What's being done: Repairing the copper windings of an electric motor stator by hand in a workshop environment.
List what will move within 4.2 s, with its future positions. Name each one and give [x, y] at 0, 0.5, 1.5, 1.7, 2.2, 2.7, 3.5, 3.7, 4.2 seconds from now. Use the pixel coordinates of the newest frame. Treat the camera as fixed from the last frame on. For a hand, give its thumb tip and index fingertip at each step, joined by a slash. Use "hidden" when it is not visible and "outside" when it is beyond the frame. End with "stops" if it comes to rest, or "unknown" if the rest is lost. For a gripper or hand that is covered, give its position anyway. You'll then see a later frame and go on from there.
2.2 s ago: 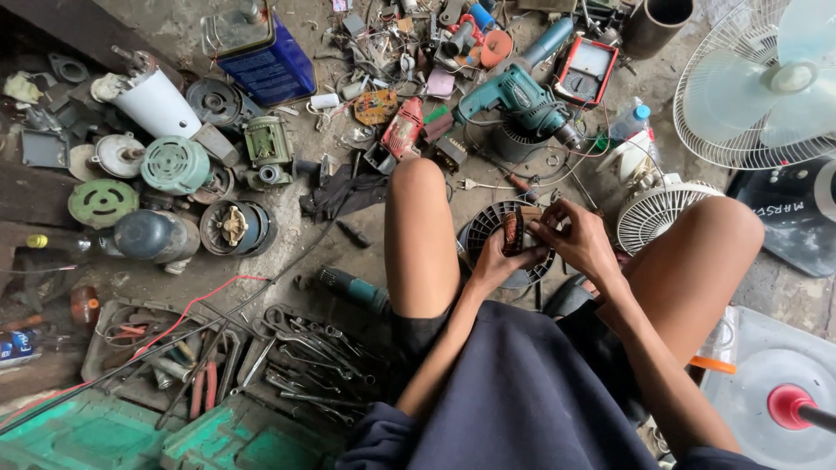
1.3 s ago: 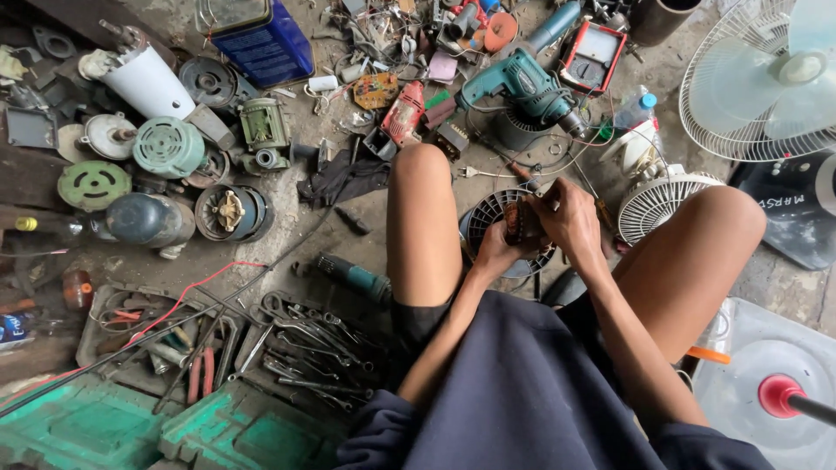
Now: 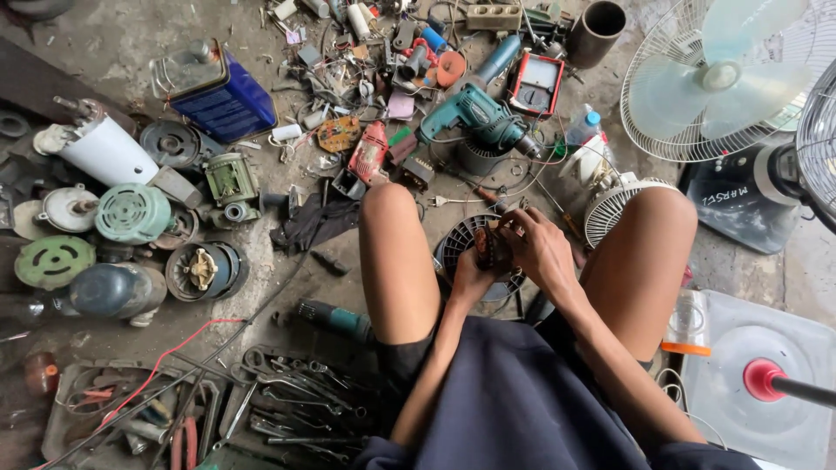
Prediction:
right hand: [502, 233]/[504, 224] [502, 240]/[503, 236] [510, 251]/[486, 231] [507, 248]/[488, 236] [503, 259]/[488, 239] [510, 262]/[496, 248] [510, 246]/[494, 227] [514, 252]/[498, 230] [514, 261]/[499, 240]

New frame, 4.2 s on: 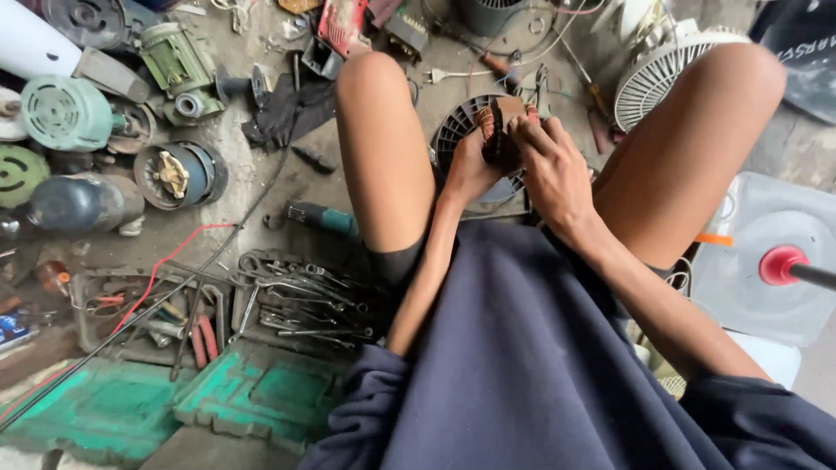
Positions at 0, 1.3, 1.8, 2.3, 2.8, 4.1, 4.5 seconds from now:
small piece of sandpaper: hidden [541, 86] [528, 109] [533, 120] [522, 109] [519, 136] [520, 148]
left hand: [517, 161]/[507, 140] [523, 157]/[513, 134] [523, 154]/[511, 140] [515, 160]/[502, 143] [513, 157]/[498, 138] [507, 160]/[497, 146] [506, 156]/[494, 151]
right hand: [529, 151]/[512, 122] [551, 96]/[547, 89] [514, 108]/[537, 104] [515, 125]/[541, 128] [512, 110]/[532, 107] [501, 130]/[525, 123] [504, 129]/[528, 125]

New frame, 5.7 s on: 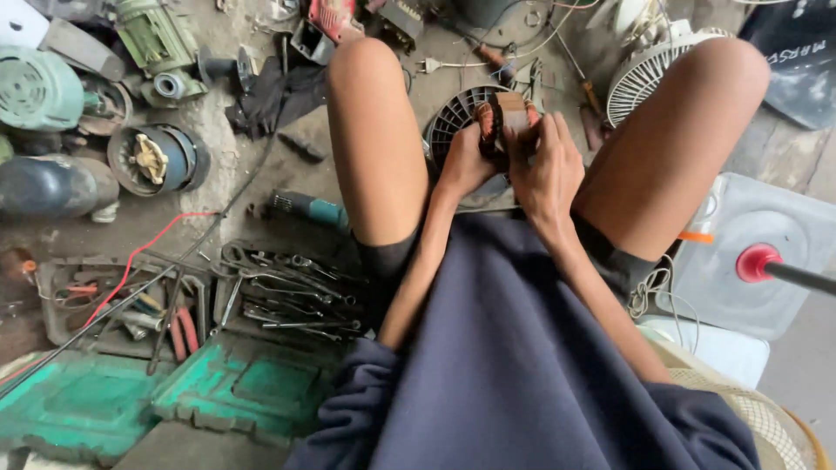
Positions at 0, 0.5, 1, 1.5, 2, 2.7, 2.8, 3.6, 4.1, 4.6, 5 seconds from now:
motor stator with copper windings: [506, 125] [505, 121] [501, 135] [508, 145] [499, 128] stops
small piece of sandpaper: [528, 140] [534, 118] [533, 110] [540, 148] [526, 93] [531, 92] [536, 126] [526, 115] [535, 139] [532, 103] [532, 97]
left hand: [507, 153]/[496, 146] [515, 155]/[500, 133] [517, 163]/[499, 144] [516, 159]/[502, 140] [519, 158]/[505, 138] [522, 166]/[505, 137] [516, 169]/[505, 140] [518, 165]/[504, 139] [512, 162]/[490, 153] [517, 163]/[497, 144] [524, 164]/[501, 139]
right hand: [511, 132]/[533, 140] [517, 111]/[541, 118] [518, 106]/[541, 91] [524, 140]/[548, 150] [511, 94]/[536, 88] [516, 91]/[537, 94] [517, 122]/[543, 129] [507, 104]/[534, 105] [514, 131]/[539, 144] [510, 95]/[537, 106] [515, 96]/[537, 86]

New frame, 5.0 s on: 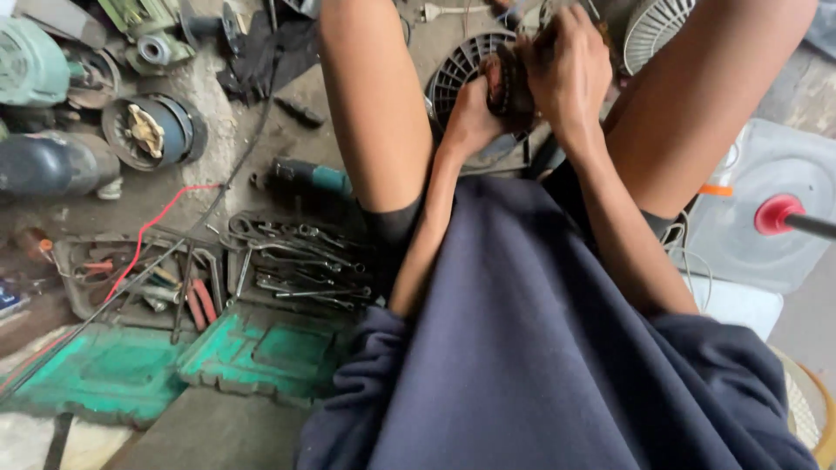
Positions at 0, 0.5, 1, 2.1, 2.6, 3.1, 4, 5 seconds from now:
small piece of sandpaper: [543, 42] [552, 85] [552, 51] [548, 68] [542, 44] [535, 61] [549, 67] [552, 64]
left hand: [531, 119]/[508, 92] [522, 130]/[508, 110] [538, 131]/[512, 105] [535, 133]/[515, 106] [536, 126]/[517, 92] [525, 125]/[509, 101] [529, 124]/[515, 91] [535, 130]/[515, 99]
right hand: [524, 42]/[550, 29] [528, 81]/[555, 92] [533, 47]/[559, 56] [525, 64]/[552, 78] [523, 46]/[549, 47] [515, 58]/[546, 63] [527, 63]/[552, 73] [539, 65]/[557, 67]

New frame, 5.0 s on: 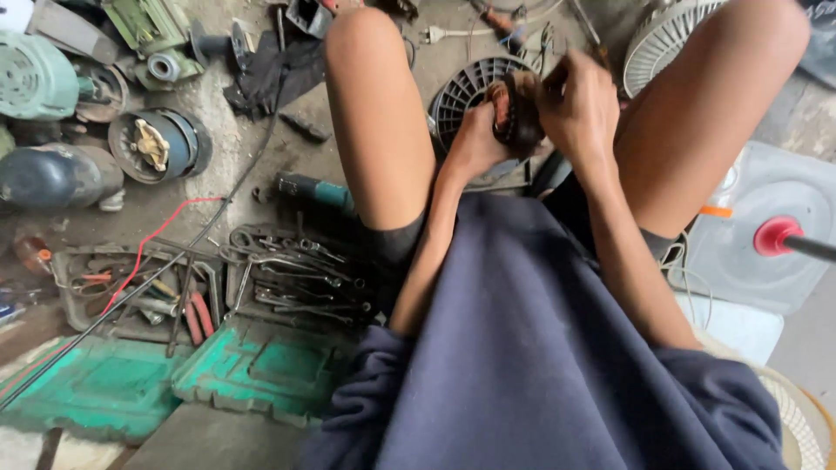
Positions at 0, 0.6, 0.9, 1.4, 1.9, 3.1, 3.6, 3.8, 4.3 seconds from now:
small piece of sandpaper: [553, 85] [553, 62] [544, 61] [539, 66] [540, 94] [539, 47] [554, 88] [549, 62] [556, 81]
left hand: [536, 148]/[516, 118] [540, 146]/[519, 112] [541, 148]/[521, 108] [531, 147]/[521, 97] [523, 147]/[515, 111] [539, 149]/[524, 116] [538, 147]/[523, 113] [541, 150]/[522, 123] [541, 158]/[523, 123]
right hand: [539, 85]/[557, 88] [532, 66]/[558, 65] [527, 67]/[545, 58] [523, 70]/[547, 64] [525, 90]/[549, 96] [524, 52]/[544, 53] [531, 87]/[559, 94] [530, 68]/[555, 60] [535, 82]/[563, 85]

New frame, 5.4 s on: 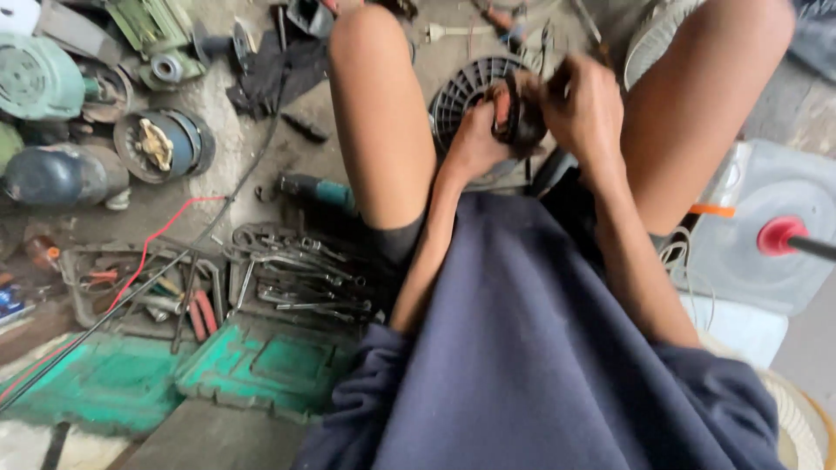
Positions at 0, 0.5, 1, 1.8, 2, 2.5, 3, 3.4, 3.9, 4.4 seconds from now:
small piece of sandpaper: [556, 85] [549, 63] [544, 96] [543, 76] [576, 104] [562, 131] [552, 88] [549, 105] [544, 91] [556, 99]
left hand: [533, 151]/[511, 123] [540, 154]/[522, 127] [527, 151]/[518, 116] [533, 156]/[497, 140] [530, 158]/[522, 108] [529, 156]/[517, 137] [532, 149]/[516, 124] [533, 133]/[513, 107] [533, 154]/[515, 134] [546, 150]/[529, 128]
right hand: [539, 87]/[562, 95] [532, 68]/[558, 68] [530, 97]/[552, 101] [525, 69]/[546, 72] [546, 92]/[570, 111] [534, 123]/[565, 139] [526, 81]/[553, 88] [527, 101]/[553, 110] [520, 90]/[547, 97] [527, 97]/[557, 98]

